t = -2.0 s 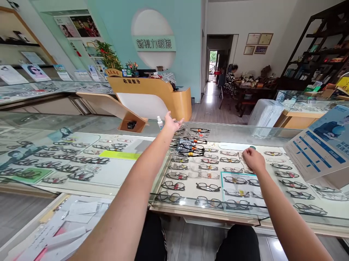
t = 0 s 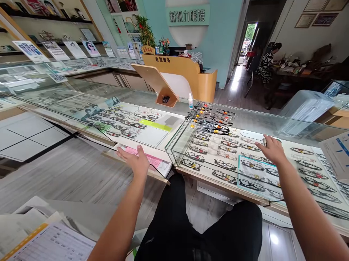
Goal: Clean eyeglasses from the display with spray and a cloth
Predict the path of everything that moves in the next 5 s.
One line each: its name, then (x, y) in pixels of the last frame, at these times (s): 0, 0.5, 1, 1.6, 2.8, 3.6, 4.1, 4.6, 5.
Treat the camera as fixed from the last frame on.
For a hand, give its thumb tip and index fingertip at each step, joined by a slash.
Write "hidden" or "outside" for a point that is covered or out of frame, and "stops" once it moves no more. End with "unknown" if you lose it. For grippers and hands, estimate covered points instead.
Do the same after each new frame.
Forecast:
beige cleaning cloth: (264, 144) (264, 142) (268, 143) (242, 121) (210, 148) stops
black round eyeglasses: (217, 130) (217, 130) (217, 130) hidden (219, 130) (223, 112) (225, 111) (229, 115) (225, 108)
glass-fronted drawer with paper packets: (141, 162) (140, 154) (140, 148) hidden hidden hidden hidden hidden hidden
left hand: (140, 146)/(118, 149) (152, 140)/(135, 141) (151, 137)/(127, 132) (232, 120)/(230, 116) (216, 131)/(216, 131) (224, 113)/(219, 116) (225, 118)/(222, 115) (228, 122)/(226, 119) (225, 116)/(221, 114)
right hand: (256, 141)/(263, 135) (260, 140)/(265, 137) (265, 140)/(269, 143) (248, 112)/(249, 117) (235, 115)/(237, 122) (224, 118)/(224, 121) (235, 112)/(235, 117) (230, 117)/(244, 108) (236, 120)/(241, 104)

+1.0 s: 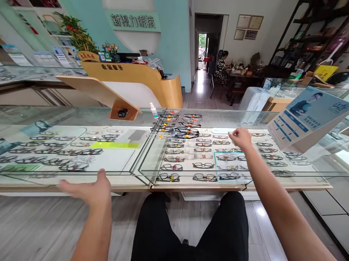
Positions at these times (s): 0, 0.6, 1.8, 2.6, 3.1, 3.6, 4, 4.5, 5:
beige cleaning cloth: (233, 136) (205, 122) (182, 155) stops
black round eyeglasses: (186, 135) hidden (189, 134) (186, 117) (188, 116) (193, 119) (188, 113) (190, 117) (199, 117)
left hand: (106, 164)/(62, 168) (196, 123)/(194, 119) (186, 136)/(186, 136) (188, 118)/(185, 122) (190, 122)/(187, 119) (194, 126)/(192, 123) (190, 120)/(186, 119) (192, 125)/(186, 120) (171, 111)/(168, 108)
right hand: (230, 133)/(234, 136) (209, 113)/(211, 117) (199, 117)/(203, 123) (188, 122)/(190, 125) (198, 115)/(200, 119) (195, 120)/(205, 110) (201, 122)/(202, 107) (186, 130)/(186, 122) (191, 124)/(190, 118)

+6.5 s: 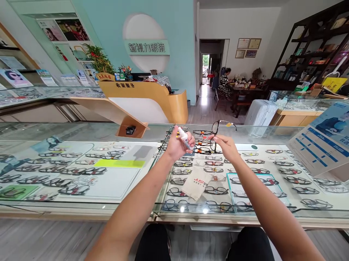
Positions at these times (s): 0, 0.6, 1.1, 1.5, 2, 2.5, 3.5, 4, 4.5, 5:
white spray bottle: (184, 138) (192, 146) (193, 146) (134, 139) (136, 140) (139, 141) stops
beige cleaning cloth: (196, 183) (196, 183) (196, 183) (196, 183) (196, 183) (196, 183) (200, 147) (197, 141) (202, 148) (203, 145)
black round eyeglasses: (216, 136) (204, 145) (209, 139) (219, 133) (220, 132) (222, 130) (217, 133) (212, 137) (214, 137) (222, 132)
left hand: (181, 124)/(187, 140) (197, 137)/(192, 150) (195, 137)/(191, 148) (142, 136)/(134, 133) (144, 139)/(135, 138) (209, 165)/(199, 164) (195, 139)/(198, 140) (197, 134)/(196, 133) (199, 136)/(206, 138) (197, 135)/(204, 136)
right hand: (213, 137)/(208, 141) (203, 148)/(197, 154) (210, 139)/(203, 143) (221, 132)/(213, 132) (222, 131)/(215, 131) (223, 129)/(215, 130) (219, 133)/(212, 134) (215, 137)/(208, 138) (218, 135)/(210, 137) (224, 130)/(218, 132)

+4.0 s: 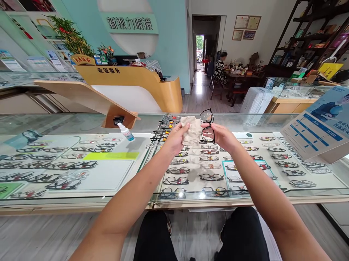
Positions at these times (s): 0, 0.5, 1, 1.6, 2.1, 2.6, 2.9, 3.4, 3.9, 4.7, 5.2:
beige cleaning cloth: (191, 130) (196, 137) (198, 134) (193, 134) (192, 135) (197, 140) (197, 140) (200, 140) (198, 138) (197, 136) (199, 139)
black round eyeglasses: (207, 125) (210, 125) (218, 120) (212, 122) (209, 124) (203, 123) (201, 124) (202, 123) (204, 123) stops
left hand: (192, 123)/(191, 121) (194, 124)/(201, 127) (191, 124)/(198, 124) (181, 117)/(196, 122) (199, 132)/(202, 126) (207, 141)/(205, 131) (206, 144)/(204, 129) (199, 130)/(205, 131) (207, 134)/(202, 132) (202, 129)/(203, 133) (206, 135)/(204, 135)
right hand: (210, 125)/(203, 127) (213, 123)/(206, 125) (220, 118)/(213, 120) (212, 122)/(204, 124) (211, 124)/(202, 126) (203, 129)/(196, 133) (199, 135)/(194, 131) (201, 137)/(195, 132) (204, 126)/(193, 135) (205, 127)/(197, 134) (203, 129)/(196, 136)

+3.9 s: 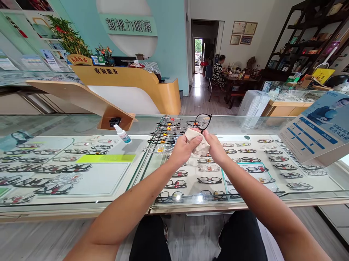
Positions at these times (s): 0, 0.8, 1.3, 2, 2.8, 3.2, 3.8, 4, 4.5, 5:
beige cleaning cloth: (196, 141) (196, 139) (197, 142) (196, 140) (191, 136) (191, 138) (192, 137) (189, 135) (188, 133) (177, 123)
black round eyeglasses: (202, 126) (202, 124) (203, 126) (203, 126) (200, 139) (200, 147) (201, 144) (203, 146) (200, 148) (209, 128)
left hand: (205, 137)/(201, 134) (200, 132)/(201, 135) (204, 138)/(202, 138) (201, 133)/(202, 135) (201, 140)/(197, 134) (197, 131)/(193, 136) (199, 134)/(194, 135) (193, 130)/(193, 138) (192, 127)/(192, 135) (185, 123)/(182, 122)
right hand: (203, 129)/(191, 137) (203, 129)/(196, 137) (201, 132)/(195, 139) (201, 131)/(193, 137) (199, 136)/(202, 146) (197, 143)/(201, 152) (196, 143)/(199, 152) (199, 139)/(199, 149) (196, 140)/(195, 151) (211, 125)/(208, 134)

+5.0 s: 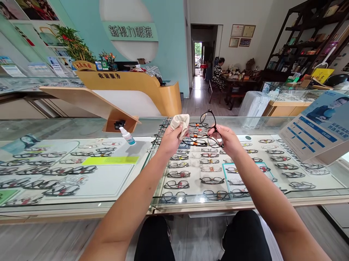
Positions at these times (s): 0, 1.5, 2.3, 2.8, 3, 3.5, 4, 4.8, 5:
beige cleaning cloth: (181, 124) (150, 95) (133, 70) (129, 70) (132, 72) (132, 73) (135, 75) (137, 75) (138, 76)
black round eyeglasses: (211, 128) (197, 89) (199, 60) (197, 59) (196, 61) (194, 62) (194, 65) stops
left hand: (188, 124)/(185, 123) (193, 99)/(164, 80) (191, 75)/(160, 54) (185, 70)/(156, 63) (186, 70)/(157, 62) (186, 69)/(158, 65) (190, 73)/(156, 59) (191, 74)/(159, 71) (192, 75)/(158, 61)
right hand: (213, 125)/(210, 134) (208, 107)/(220, 81) (217, 79)/(236, 49) (217, 80)/(231, 46) (217, 80)/(228, 48) (215, 81)/(221, 58) (214, 82)/(219, 64) (212, 85)/(216, 71) (213, 86)/(216, 71)

